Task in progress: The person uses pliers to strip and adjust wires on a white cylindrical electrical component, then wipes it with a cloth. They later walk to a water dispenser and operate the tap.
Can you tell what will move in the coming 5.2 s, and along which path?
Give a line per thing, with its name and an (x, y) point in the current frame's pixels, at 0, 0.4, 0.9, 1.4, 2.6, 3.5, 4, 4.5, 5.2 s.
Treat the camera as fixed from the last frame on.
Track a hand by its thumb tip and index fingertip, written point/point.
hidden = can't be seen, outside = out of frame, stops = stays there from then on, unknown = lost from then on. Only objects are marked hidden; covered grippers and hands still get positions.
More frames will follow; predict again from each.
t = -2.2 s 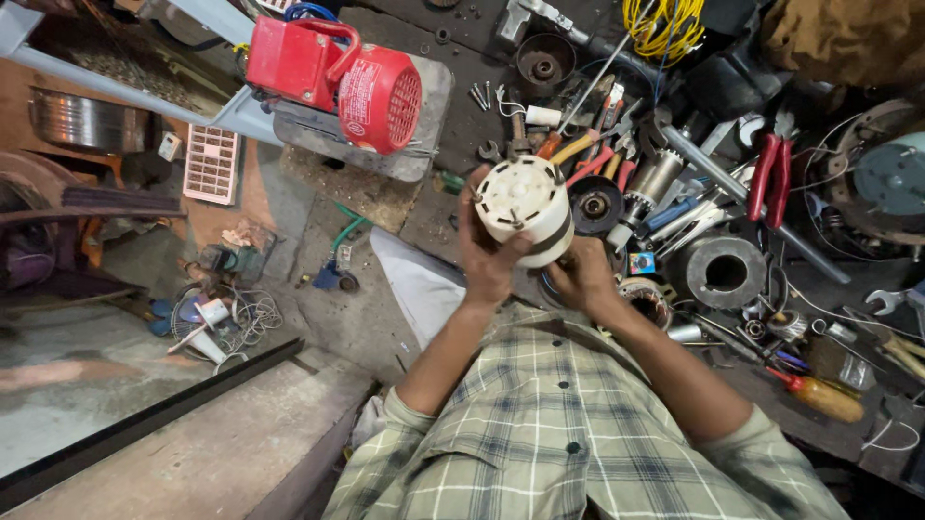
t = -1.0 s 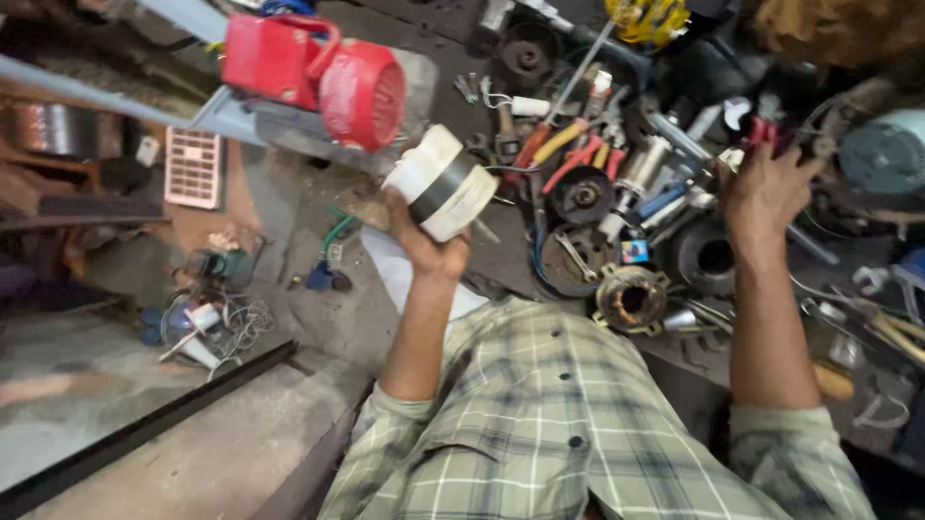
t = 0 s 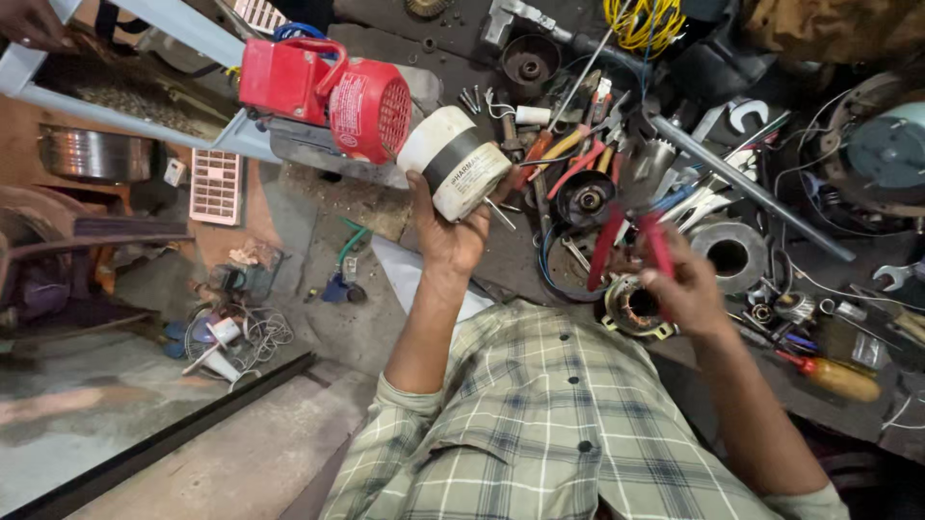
white cylindrical motor with black band: (454, 162) (449, 160) (449, 158) (449, 163) (435, 202) (489, 234) stops
red-handled pliers: (632, 235) (559, 247) (544, 252) (552, 241) (636, 247) (686, 249) (586, 284) (559, 294) (551, 300)
left hand: (404, 176)/(454, 136) (417, 169)/(443, 141) (430, 169)/(418, 139) (433, 171)/(413, 143) (415, 219)/(406, 174) (504, 266)/(473, 204) (503, 267)/(473, 205) stops
right hand: (644, 275)/(636, 242) (584, 295)/(578, 280) (574, 295)/(575, 290) (573, 287)/(600, 285) (643, 290)/(648, 274) (686, 282)/(690, 278) (598, 320)/(615, 320) (572, 329)/(572, 325) (562, 328)/(558, 324)

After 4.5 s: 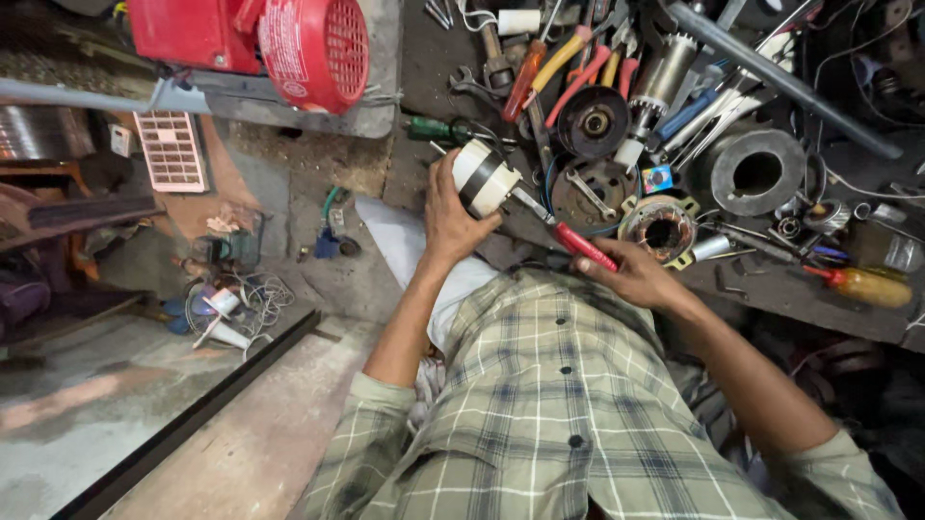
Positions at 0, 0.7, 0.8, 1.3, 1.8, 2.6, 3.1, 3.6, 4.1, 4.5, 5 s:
red-handled pliers: (565, 233) (556, 238) (554, 237) (633, 200) (782, 113) stops
left hand: (498, 214)/(455, 149) (494, 211)/(455, 147) (492, 211)/(455, 147) (499, 205)/(452, 148) (512, 192)/(452, 146) (521, 180)/(461, 148) (522, 181)/(462, 147) (521, 186)/(462, 154) stops
right hand: (581, 266)/(580, 260) (570, 266)/(565, 261) (567, 264)/(565, 266) (645, 242)/(665, 231) (641, 162)/(643, 136) (532, 167)/(544, 164) (531, 168)/(542, 164) (533, 172)/(542, 164) (533, 171)/(540, 161) (532, 173)/(538, 163) (533, 171)/(547, 160)

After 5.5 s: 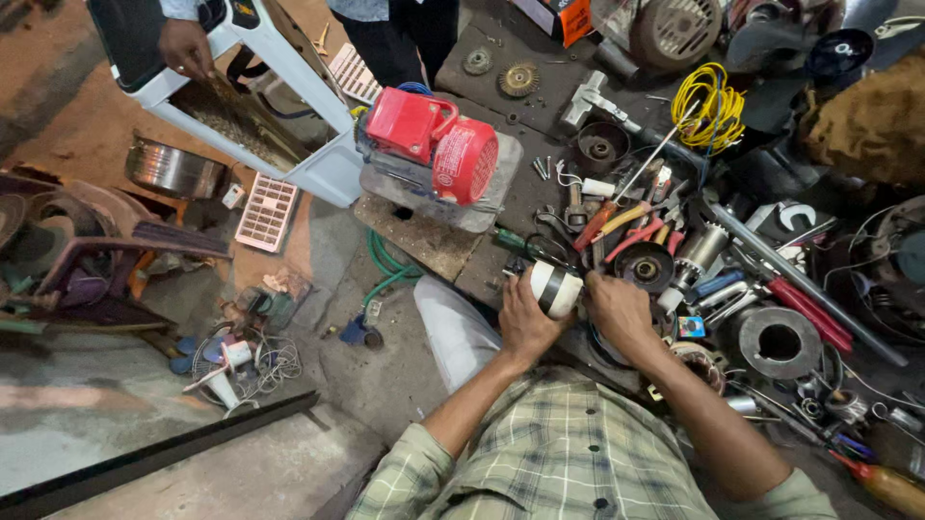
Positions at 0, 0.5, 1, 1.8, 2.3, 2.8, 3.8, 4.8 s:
left hand: (571, 311)/(528, 268) (569, 308)/(526, 267) (570, 308)/(529, 264) (571, 304)/(529, 267) (571, 306)/(528, 266) (567, 311)/(527, 267) (568, 313)/(527, 270) (559, 328)/(523, 272)
right hand: (586, 296)/(596, 290) (581, 301)/(594, 293) (585, 303)/(597, 296) (587, 306)/(590, 298) (582, 300)/(594, 292) (587, 300)/(597, 293) (586, 312)/(597, 302) (582, 322)/(583, 315)

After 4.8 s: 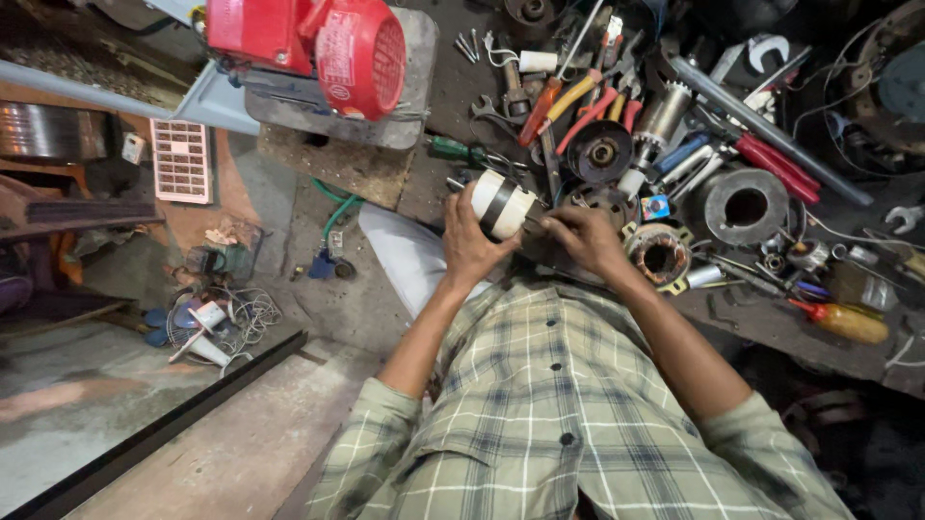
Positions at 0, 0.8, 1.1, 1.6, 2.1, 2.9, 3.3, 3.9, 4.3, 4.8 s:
long thin bolt: hidden hidden hidden hidden hidden hidden hidden hidden (440, 189) (489, 204)
left hand: (520, 233)/(470, 182) (519, 237)/(459, 176) (517, 228)/(455, 178) (466, 182)/(469, 178) (462, 193)/(465, 191) (461, 189)/(462, 207) (458, 184)/(454, 210) (455, 187)/(452, 213) (416, 180)/(422, 194) (444, 191)/(455, 201)
right hand: (543, 221)/(543, 213) (531, 218)/(532, 209) (530, 214)/(531, 211) (534, 198)/(532, 196) (534, 201)/(528, 208) (530, 205)/(528, 200) (528, 210)/(527, 204) (527, 219)/(525, 212) (533, 206)/(532, 198) (533, 214)/(532, 204)

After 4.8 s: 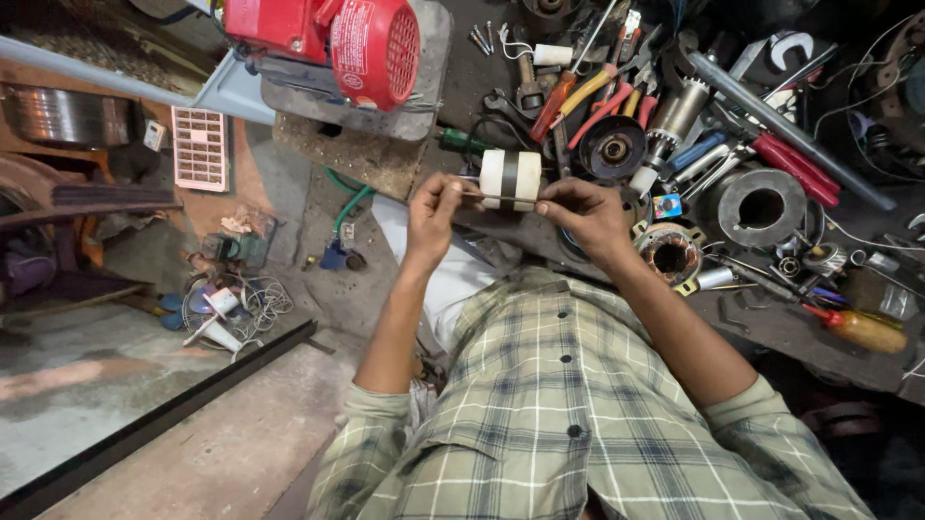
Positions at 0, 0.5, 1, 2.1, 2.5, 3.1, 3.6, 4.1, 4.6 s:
long thin bolt: (499, 198) (505, 200) (507, 198) (515, 201) (520, 192) (524, 195) (524, 207) (529, 201) (542, 206)
left hand: (454, 184)/(465, 195) (464, 191)/(477, 198) (467, 189)/(477, 198) (473, 194)/(477, 225) (478, 198)/(490, 208) (489, 202)/(497, 207) (480, 200)/(488, 231) (500, 206)/(508, 206) (530, 220)/(529, 206)
right hand: (543, 209)/(543, 199) (546, 208)/(546, 199) (547, 207)/(548, 194) (554, 200)/(556, 187) (556, 188)/(556, 180) (562, 190)/(562, 181) (563, 209)/(566, 194) (564, 198)/(571, 205) (553, 193)/(568, 189)

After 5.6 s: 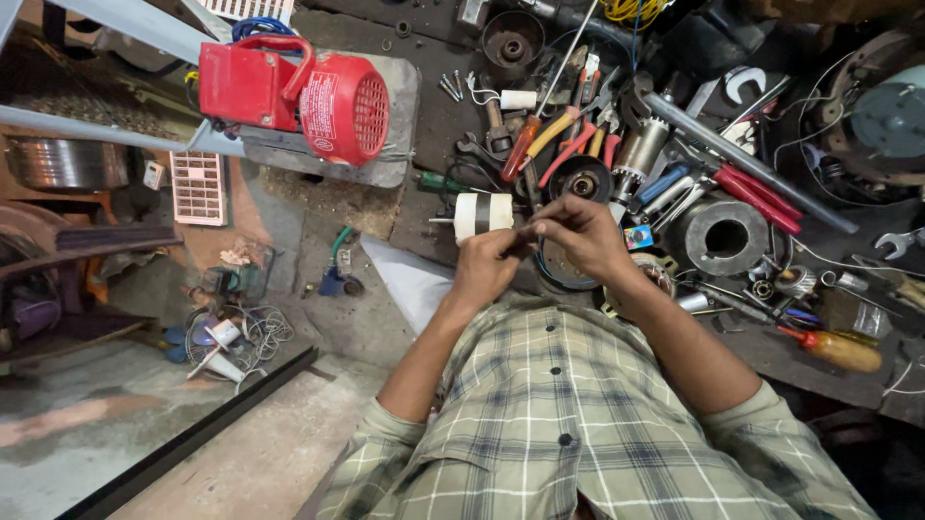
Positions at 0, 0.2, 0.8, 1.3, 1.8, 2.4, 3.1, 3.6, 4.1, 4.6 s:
long thin bolt: (523, 234) (523, 235) (524, 234) (523, 233) (517, 228) (521, 225) (447, 108) (457, 119) stops
brown cloth rag: (824, 9) (824, 9) (824, 9) (824, 9) (824, 9) (824, 9) hidden hidden (830, 85) (749, 233)
left hand: (523, 249)/(525, 236) (526, 255)/(527, 237) (532, 251)/(535, 231) (525, 253)/(526, 235) (518, 246)/(516, 230) (520, 238)/(519, 223) (467, 106)/(444, 97) (502, 193)/(501, 180) (546, 191)/(556, 154) (700, 354)/(747, 241)
right hand: (538, 224)/(535, 219) (538, 223)/(538, 219) (538, 221)/(537, 215) (537, 221)/(544, 219) (536, 227)/(526, 217) (533, 225)/(528, 215) (586, 210)/(583, 196) unknown

